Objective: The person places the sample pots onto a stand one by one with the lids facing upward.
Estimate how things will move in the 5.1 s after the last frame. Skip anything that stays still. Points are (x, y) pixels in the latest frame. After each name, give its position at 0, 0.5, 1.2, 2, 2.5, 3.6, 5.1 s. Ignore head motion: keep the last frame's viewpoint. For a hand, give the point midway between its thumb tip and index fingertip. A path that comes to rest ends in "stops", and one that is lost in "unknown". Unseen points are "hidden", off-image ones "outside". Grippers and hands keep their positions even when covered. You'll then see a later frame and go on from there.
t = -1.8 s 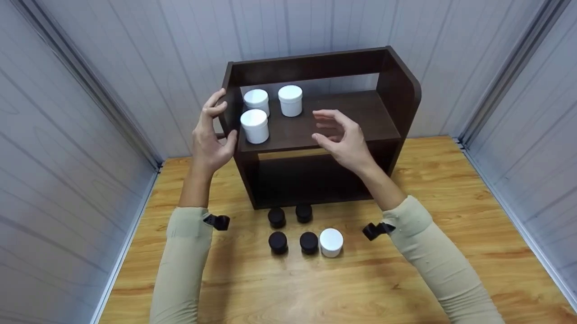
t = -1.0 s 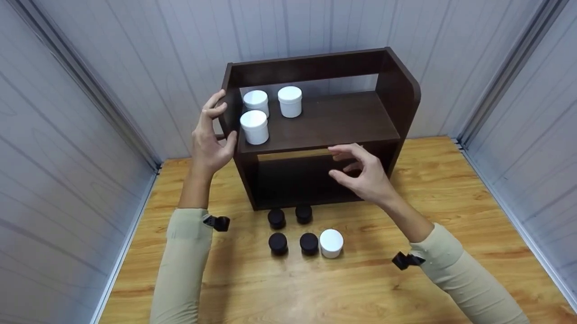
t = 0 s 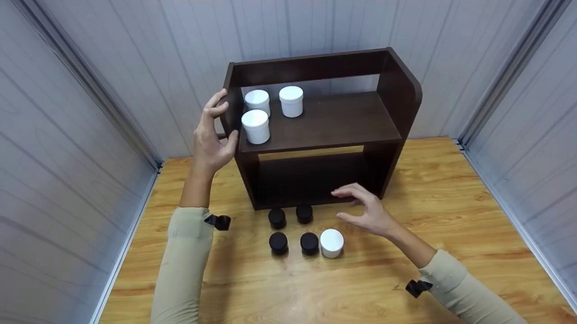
white sample pot: (332, 243) (332, 243) (332, 244) (331, 243) (333, 239) (337, 209) (330, 148)
right hand: (332, 204) (331, 223) (327, 244) (327, 244) (328, 240) (333, 210) (324, 149)

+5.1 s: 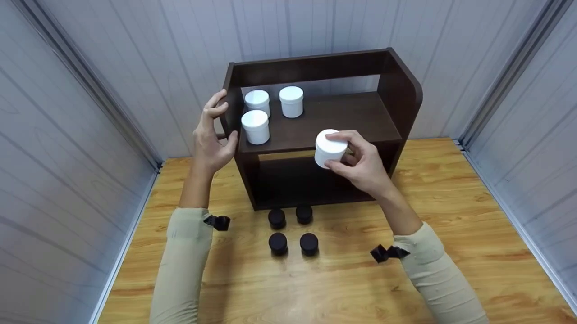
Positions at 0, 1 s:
white sample pot: (330, 148) (303, 121)
right hand: (324, 150) (297, 121)

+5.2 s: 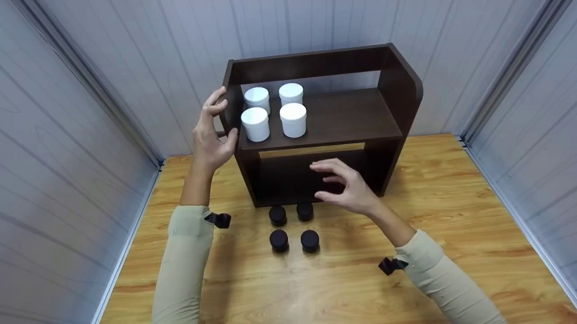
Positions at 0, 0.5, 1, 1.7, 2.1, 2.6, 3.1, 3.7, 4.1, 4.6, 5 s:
small black sample pot: (310, 240) (310, 240) (310, 240) (310, 240) (310, 242) (310, 242) (314, 234) (324, 214) (334, 198) (341, 170) (341, 149)
right hand: (311, 180) (308, 200) (306, 226) (307, 243) (309, 246) (309, 245) (312, 237) (321, 217) (331, 201) (339, 174) (338, 152)

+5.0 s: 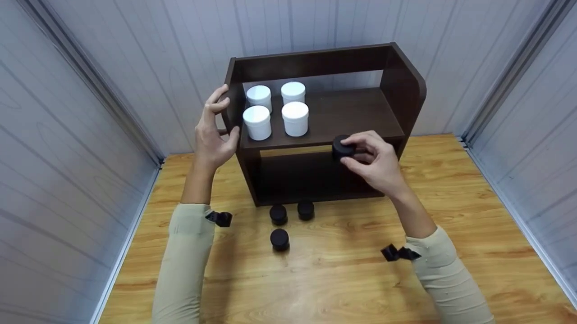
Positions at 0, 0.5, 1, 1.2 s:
small black sample pot: (343, 148) (346, 113) (340, 93) (336, 89)
right hand: (340, 151) (342, 112) (335, 91) (331, 86)

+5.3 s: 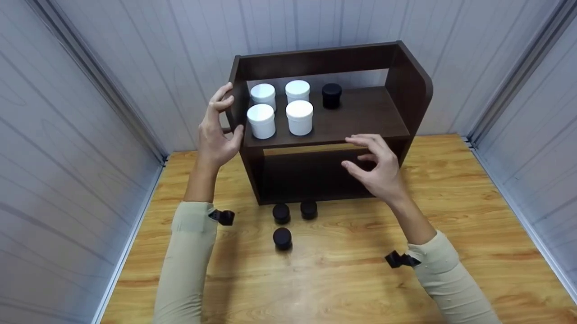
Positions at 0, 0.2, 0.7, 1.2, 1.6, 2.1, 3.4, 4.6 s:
small black sample pot: (309, 210) (309, 210) (309, 210) (309, 210) (309, 210) (309, 210) (309, 210) (321, 198)
right hand: (342, 150) (342, 158) (332, 179) (322, 187) (315, 195) (309, 205) (305, 209) (317, 200)

